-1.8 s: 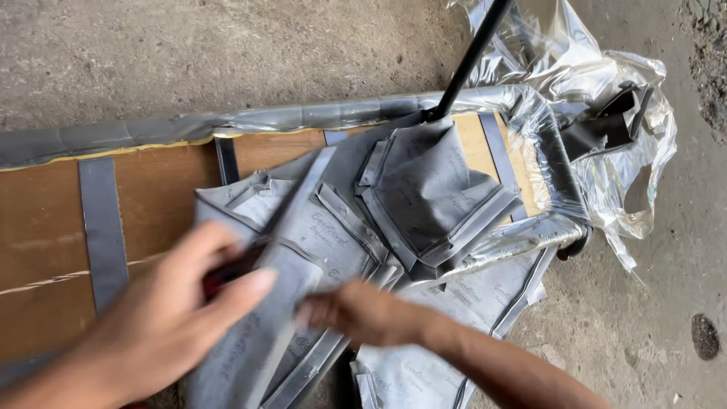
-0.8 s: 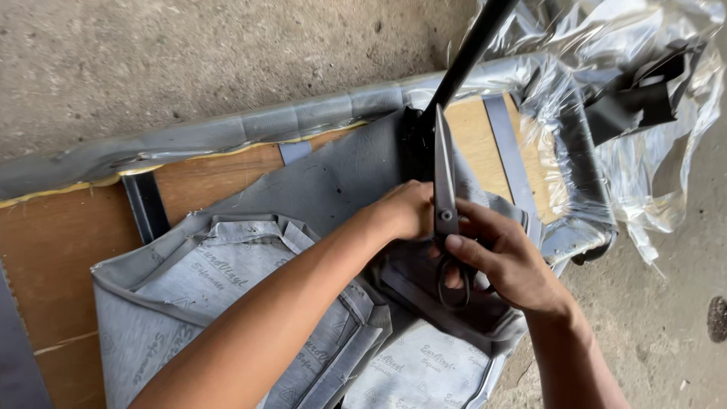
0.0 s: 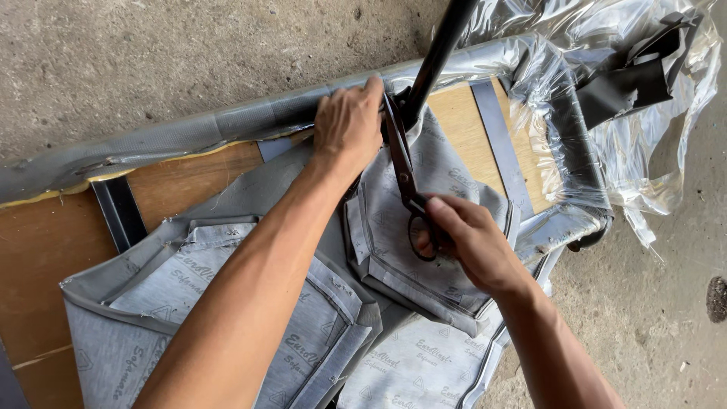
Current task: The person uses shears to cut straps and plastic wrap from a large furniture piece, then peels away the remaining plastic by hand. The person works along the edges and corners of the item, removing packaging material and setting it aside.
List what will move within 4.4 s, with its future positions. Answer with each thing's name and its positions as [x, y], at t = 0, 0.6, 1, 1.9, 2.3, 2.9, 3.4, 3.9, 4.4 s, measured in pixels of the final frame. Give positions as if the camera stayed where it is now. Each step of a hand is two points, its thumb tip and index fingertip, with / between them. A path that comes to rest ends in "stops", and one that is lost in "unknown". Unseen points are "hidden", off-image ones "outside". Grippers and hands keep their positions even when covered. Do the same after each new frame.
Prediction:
red-handled shears: [404, 177] [378, 198] [377, 181] [388, 186] [398, 187] [392, 175] [389, 161] [419, 210] [549, 189]
gray vinyl seat cover: [324, 256] [319, 244] [321, 240] [336, 245] [346, 251] [340, 257] [340, 254] [321, 258] [334, 257]
left hand: [371, 115]/[370, 88] [371, 111]/[365, 98] [374, 111]/[365, 103] [383, 126]/[379, 119] [388, 134]/[388, 127] [385, 129]/[380, 120] [377, 128]/[374, 121] [396, 205]/[393, 204] [420, 230]/[425, 226]
right hand: [434, 198]/[412, 198] [365, 248]/[370, 228] [357, 217]/[364, 210] [370, 228]/[383, 207] [382, 230]/[388, 208] [374, 213]/[384, 192] [369, 198]/[372, 186] [398, 252]/[417, 217] [491, 236]/[525, 206]

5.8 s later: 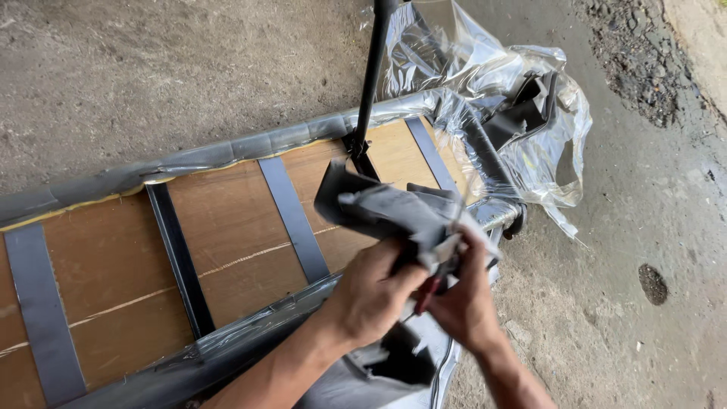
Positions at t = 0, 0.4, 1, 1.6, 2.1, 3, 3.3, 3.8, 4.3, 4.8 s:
red-handled shears: [450, 241] hidden hidden [293, 200] [258, 208] stops
gray vinyl seat cover: [398, 233] [644, 202] [504, 195] [381, 188] stops
clear plastic wrap: [290, 316] [290, 316] [290, 316] [290, 316] [290, 316] [290, 316] [116, 396] [104, 404] outside outside
left hand: [432, 259]/[437, 260] [335, 227]/[333, 164] outside [152, 373]/[146, 365] [146, 369]/[145, 358] [142, 367]/[129, 374] [138, 362]/[131, 375] [119, 388]/[106, 387] [103, 386]/[103, 395] outside
right hand: [417, 286]/[455, 229] [697, 187]/[716, 168] unknown

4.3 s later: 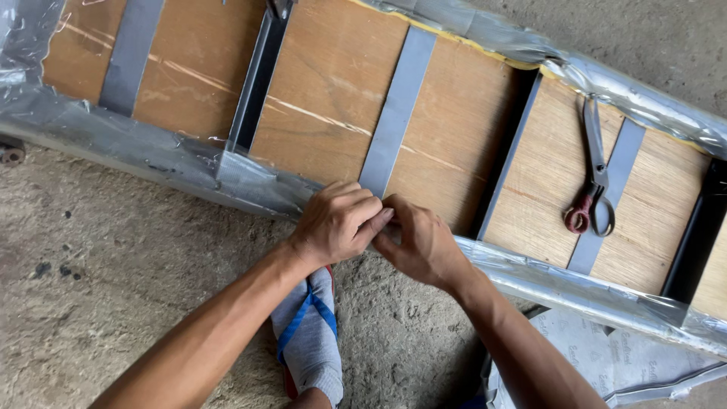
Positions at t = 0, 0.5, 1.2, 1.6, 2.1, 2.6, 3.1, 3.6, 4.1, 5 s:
clear plastic wrap: [381, 227] [314, 206] [295, 202] [374, 234] [441, 257] [448, 269] [463, 268] [472, 261] [483, 264] [485, 256]
left hand: [388, 214]/[371, 216] [298, 182]/[283, 171] [258, 194]/[254, 192] [275, 232]/[253, 200] [399, 258]/[389, 218] [429, 276]/[413, 268] [443, 270]/[429, 258] [450, 271]/[433, 258] [443, 279]/[429, 267] [446, 270]/[444, 242]
right hand: [374, 234]/[382, 220] [325, 192]/[336, 205] [323, 224]/[333, 221] [410, 265]/[405, 232] [469, 280]/[480, 248] [459, 284]/[465, 263] [469, 284]/[483, 255] [479, 278]/[490, 264] [511, 267]/[524, 249] [519, 245]/[525, 248]

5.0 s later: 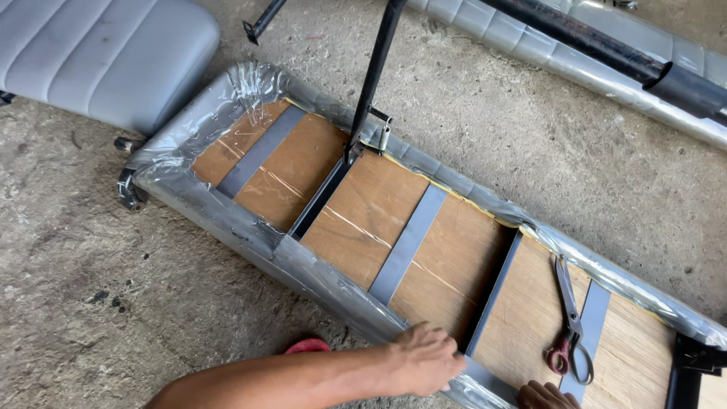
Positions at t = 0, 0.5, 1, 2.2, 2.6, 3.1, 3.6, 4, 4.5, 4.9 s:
clear plastic wrap: [483, 392] [485, 383] [469, 363] outside outside outside outside outside outside outside
left hand: [444, 391]/[445, 363] [449, 395]/[458, 386] [446, 386]/[444, 378] outside outside outside outside outside outside outside

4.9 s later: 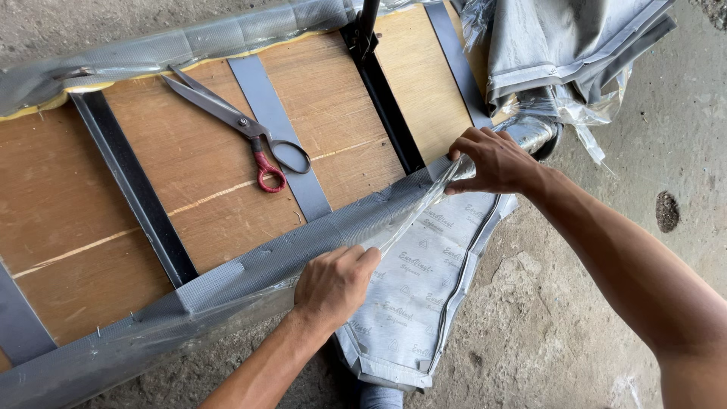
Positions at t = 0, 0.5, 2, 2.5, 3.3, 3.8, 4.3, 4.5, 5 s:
clear plastic wrap: [409, 218] [410, 218] [414, 224] [421, 216] [417, 221] [424, 213] [419, 221] [427, 227] [445, 191]
left hand: [363, 258]/[365, 266] [364, 258]/[365, 266] [369, 271]/[363, 265] [358, 266]/[357, 265] [350, 267]/[353, 265] [349, 264]/[351, 259] [357, 274]/[359, 268] [390, 260]/[388, 257] [393, 228]/[390, 235]
right hand: [446, 195]/[451, 160] [447, 195]/[455, 167] [463, 189]/[471, 173] [488, 158]/[487, 146] [502, 121]/[524, 131] [513, 115]/[519, 136] [509, 123]/[523, 140] [511, 121]/[519, 141] [514, 135]/[518, 153]

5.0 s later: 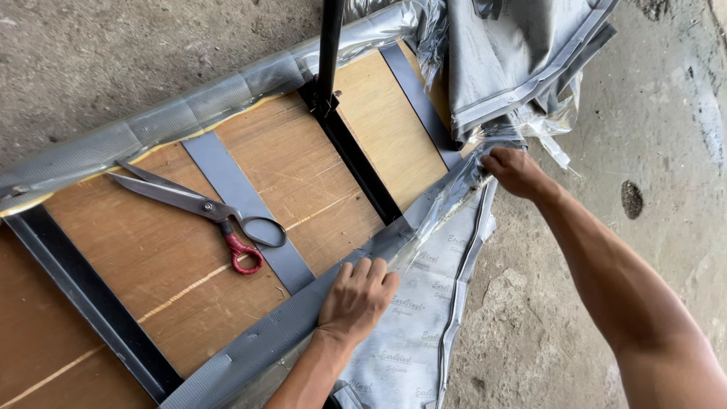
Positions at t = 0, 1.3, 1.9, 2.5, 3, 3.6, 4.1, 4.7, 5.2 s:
clear plastic wrap: [426, 227] [425, 239] [438, 247] [383, 269] outside outside outside outside outside
left hand: [379, 275]/[378, 284] [389, 292]/[384, 300] [392, 298]/[383, 306] [356, 332]/[363, 313] outside outside outside outside outside
right hand: [483, 157]/[489, 172] [471, 153]/[482, 165] [505, 201]/[507, 208] [437, 218]/[430, 202] [232, 356]/[207, 351] outside outside outside outside

